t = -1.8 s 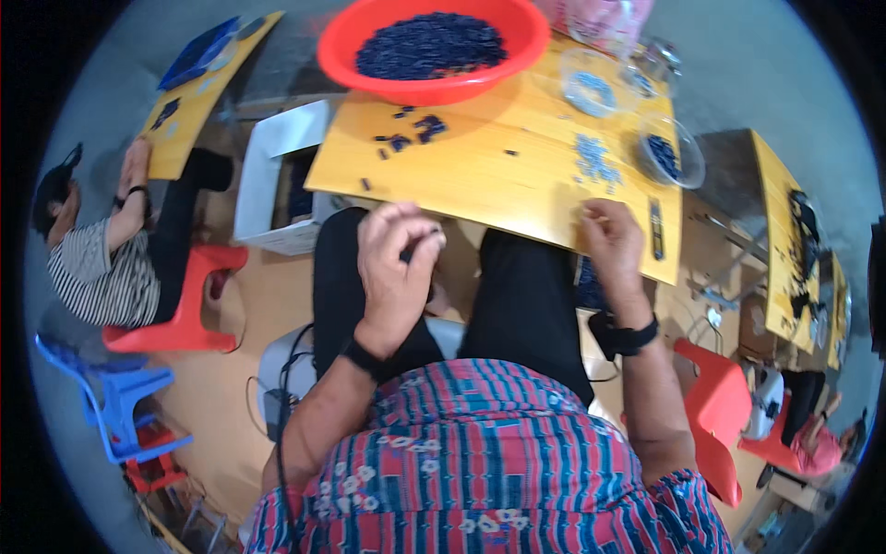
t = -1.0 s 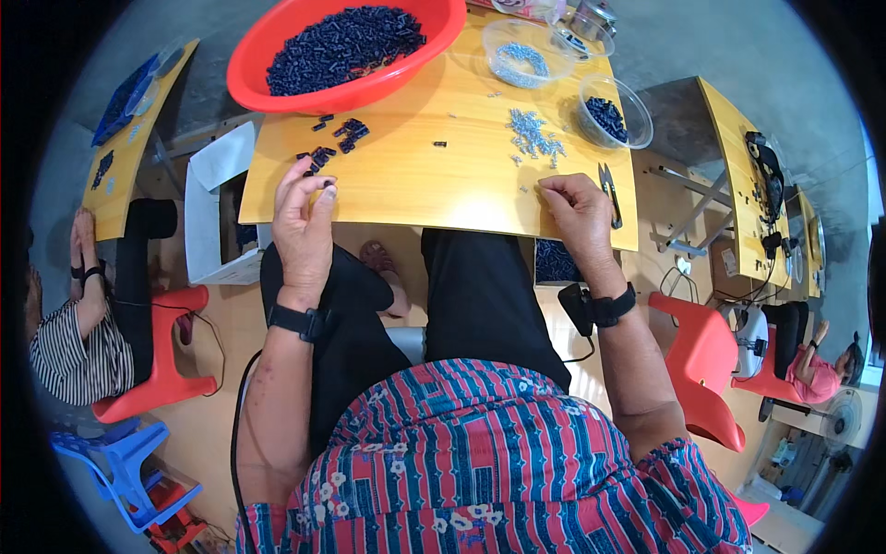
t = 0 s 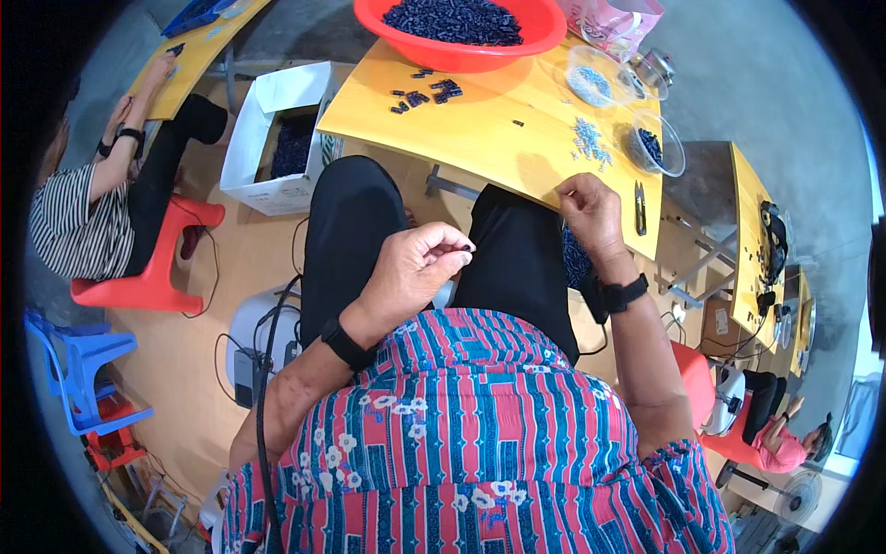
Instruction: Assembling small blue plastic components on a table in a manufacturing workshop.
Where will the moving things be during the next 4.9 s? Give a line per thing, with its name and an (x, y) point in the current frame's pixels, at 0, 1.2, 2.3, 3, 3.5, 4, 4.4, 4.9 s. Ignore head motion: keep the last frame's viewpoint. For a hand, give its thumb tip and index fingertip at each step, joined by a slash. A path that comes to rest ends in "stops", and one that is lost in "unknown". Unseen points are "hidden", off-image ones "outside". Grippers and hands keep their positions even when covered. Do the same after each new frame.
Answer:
dark blue plastic sleeve: (467, 249) hidden (458, 247) (459, 234) (460, 236) (456, 247) (454, 233) (457, 251)
small dark blue plastic insert: (518, 123) (518, 123) (518, 123) (518, 123) (516, 132) (501, 166) (467, 223) (465, 250)
left hand: (465, 257)/(469, 251) (465, 262)/(463, 257) (456, 250)/(460, 249) (456, 240)/(460, 238) (457, 242)/(463, 239) (452, 254)/(456, 249) (450, 243)/(455, 237) (452, 262)/(453, 254)
right hand: (561, 198)/(559, 195) (483, 258)/(465, 247) (482, 250)/(466, 241) (530, 138)/(529, 132) (527, 141)/(525, 138) (510, 170)/(509, 167) (479, 221)/(469, 214) (474, 246)/(466, 225)

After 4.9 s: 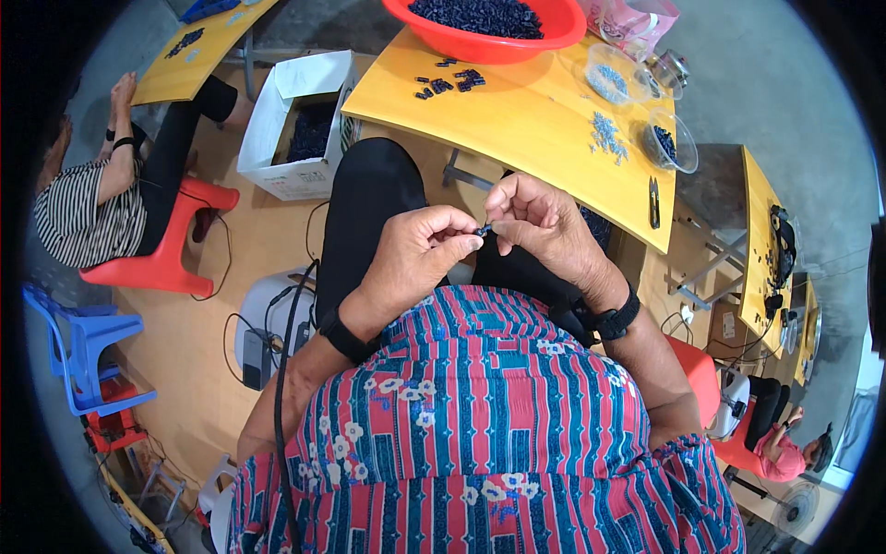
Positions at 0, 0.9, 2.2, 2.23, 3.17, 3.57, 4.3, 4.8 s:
dark blue plastic sleeve: (478, 231) (480, 237) (480, 220) (480, 219) (491, 192) (502, 164) hidden hidden
small dark blue plastic insert: (487, 229) (487, 235) (481, 215) (481, 216) (496, 184) hidden hidden hidden
left hand: (473, 242)/(474, 235) (474, 246)/(471, 238) (475, 231)/(479, 226) (474, 229)/(478, 225) (488, 200)/(488, 198) (498, 172)/(494, 164) (495, 168)/(492, 159) (494, 166)/(494, 157)
right hand: (495, 227)/(489, 206) (497, 230)/(487, 212) (494, 217)/(481, 209) (496, 217)/(482, 208) (500, 198)/(498, 182) (510, 162)/(508, 165) (503, 161)/(505, 164) (493, 101)/(480, 96)

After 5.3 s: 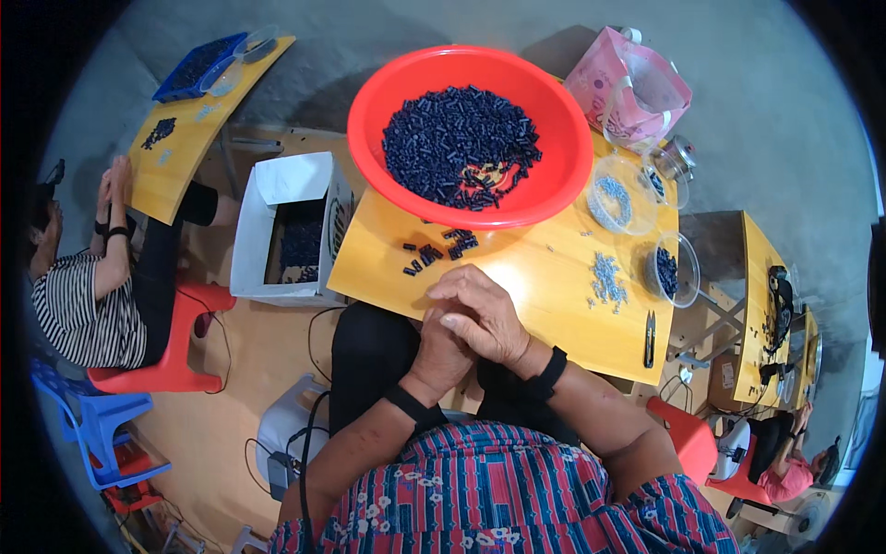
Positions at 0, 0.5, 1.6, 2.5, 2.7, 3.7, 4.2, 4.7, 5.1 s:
left hand: (485, 324)/(481, 306) (489, 326)/(483, 305) (489, 314)/(482, 311) (492, 315)/(492, 313) (493, 317)/(493, 315) (494, 318)/(488, 297) (494, 311)/(484, 283) stops
right hand: (445, 320)/(438, 294) (437, 328)/(433, 289) (500, 321)/(496, 309) (515, 322)/(498, 311) (512, 321)/(499, 310) (452, 330)/(444, 299) (435, 356)/(426, 302) (436, 359)/(427, 305) (451, 318)/(441, 289)

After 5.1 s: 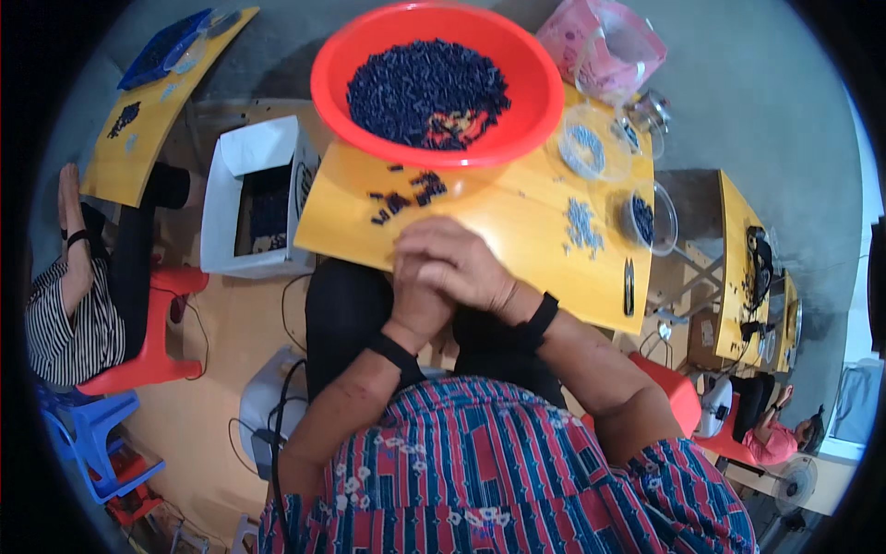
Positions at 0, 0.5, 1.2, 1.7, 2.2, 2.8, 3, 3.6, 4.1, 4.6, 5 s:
handful of dark blue plastic parts: hidden hidden hidden hidden hidden hidden hidden hidden (404, 137) (434, 95) (501, 93)
left hand: (462, 264)/(455, 242) (464, 312)/(462, 313) (464, 318)/(470, 313) (439, 314)/(447, 298) (383, 226)/(342, 171) (385, 167)/(349, 120) (393, 164)/(363, 121) (395, 164)/(369, 124) (398, 163)/(373, 123) (392, 186)/(345, 135) (403, 225)/(370, 169)
right hand: (422, 272)/(411, 244) (474, 318)/(463, 298) (474, 331)/(470, 308) (637, 229)/(647, 212) (562, 141)/(556, 121) (474, 137)/(478, 105) (442, 140)/(464, 115) (367, 134)/(384, 125) (395, 150)/(395, 134) (413, 101)/(417, 107) (478, 70)/(476, 73)

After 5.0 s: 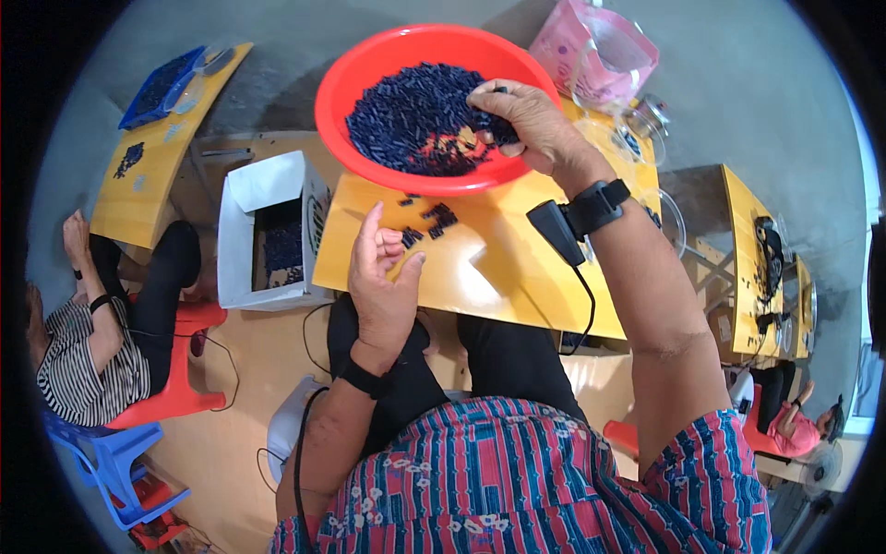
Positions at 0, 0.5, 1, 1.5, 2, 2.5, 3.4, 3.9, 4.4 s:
handful of dark blue plastic parts: (501, 122) (532, 225) (502, 224) (500, 227) (501, 232) (498, 240) (510, 231) stops
left hand: (416, 259)/(379, 207) (481, 283)/(485, 235) (500, 268)/(487, 208) (494, 269)/(484, 207) (494, 266)/(485, 205) (500, 264)/(487, 205) (503, 270)/(487, 205) (495, 262)/(490, 205) (489, 338)/(502, 306)
right hand: (475, 100)/(474, 103) (516, 203)/(517, 208) (494, 227)/(497, 215) (489, 232)/(493, 214) (491, 241)/(491, 224) (500, 232)/(498, 223) (623, 212)/(568, 180) (645, 233)/(589, 182) (549, 305)/(535, 322)

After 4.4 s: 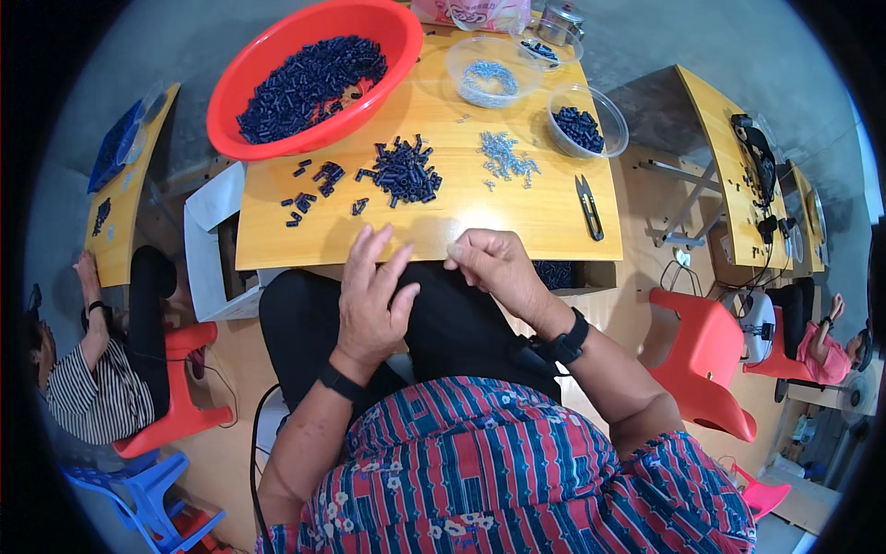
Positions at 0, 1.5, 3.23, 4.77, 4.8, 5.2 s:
dark blue plastic piece: hidden hidden (406, 215) (383, 321) (383, 321) (391, 317)
left hand: (407, 287)/(407, 248) (411, 344)/(415, 326) (408, 344)/(414, 327) (374, 331)/(389, 324) (375, 330)/(389, 323) (384, 329)/(396, 322)
right hand: (460, 236)/(453, 259) (387, 199)/(377, 195) (415, 218)/(409, 209) (390, 322)/(378, 314) (391, 321)/(378, 313) (399, 320)/(385, 315)

